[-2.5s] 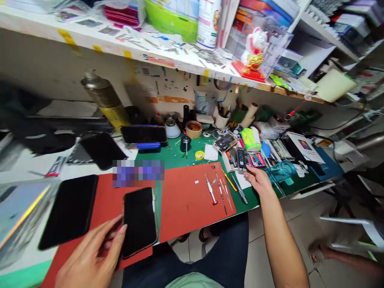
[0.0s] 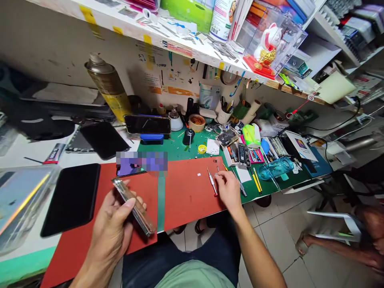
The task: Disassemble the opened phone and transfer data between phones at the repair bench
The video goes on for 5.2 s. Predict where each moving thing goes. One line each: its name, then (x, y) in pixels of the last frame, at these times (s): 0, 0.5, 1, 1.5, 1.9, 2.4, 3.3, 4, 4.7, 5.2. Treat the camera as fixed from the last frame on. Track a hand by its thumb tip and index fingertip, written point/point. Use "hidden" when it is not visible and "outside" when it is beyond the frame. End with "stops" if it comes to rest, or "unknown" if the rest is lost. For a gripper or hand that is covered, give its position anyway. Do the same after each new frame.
black phone in clear case: (133, 208) (135, 204) (136, 209) (140, 209) (141, 209) (139, 211) (141, 203) (145, 202) (140, 200) (134, 208)
silver SIM ejector pin: hidden hidden (194, 186) (155, 203) (154, 204) (151, 206) hidden hidden (181, 196) (182, 196)
small SIM tray: hidden hidden hidden hidden hidden hidden hidden hidden (183, 197) (168, 206)
left hand: (140, 195)/(131, 182) (134, 192)/(129, 185) (137, 196)/(132, 192) (141, 197)/(134, 193) (142, 197)/(134, 193) (144, 198)/(133, 193) (150, 191)/(128, 190) (155, 189)/(132, 188) (149, 195)/(124, 185) (170, 202)/(172, 212)
right hand: (215, 178)/(212, 178) (217, 174)/(216, 175) (193, 189)/(190, 189) (147, 207)/(154, 203) (149, 209)/(151, 208) (151, 215)/(141, 217) (154, 204)/(150, 207) (157, 200)/(157, 204) (183, 196)/(184, 201) (192, 189)/(190, 191)

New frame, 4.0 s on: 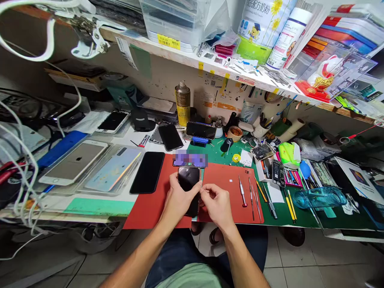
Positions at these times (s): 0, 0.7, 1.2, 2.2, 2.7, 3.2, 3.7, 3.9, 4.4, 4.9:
black phone in clear case: (190, 189) (185, 187) (181, 192) stops
small SIM tray: hidden (218, 194) (207, 197) (209, 199) (212, 199) (214, 199) (216, 200) (217, 202) (217, 205) (214, 207)
tiny white SIM card: (230, 180) (230, 180) (230, 180) (218, 203) (213, 199) (214, 199) hidden hidden hidden hidden
left hand: (200, 181)/(183, 175) (193, 184)/(178, 172) (210, 194)/(208, 204) (213, 196)/(211, 206) (212, 199)/(215, 203) (215, 202)/(218, 204) (215, 203)/(217, 205) (215, 206)/(217, 208) (196, 182)/(179, 167) (196, 180)/(187, 166)
right hand: (201, 189)/(199, 194) (219, 193)/(217, 199) (226, 190)/(223, 192) (219, 204)/(217, 204) (212, 200)/(214, 196) (216, 200)/(215, 200) (219, 203)/(216, 200) (218, 204)/(215, 203) (219, 204)/(218, 203) (217, 208)/(213, 207)

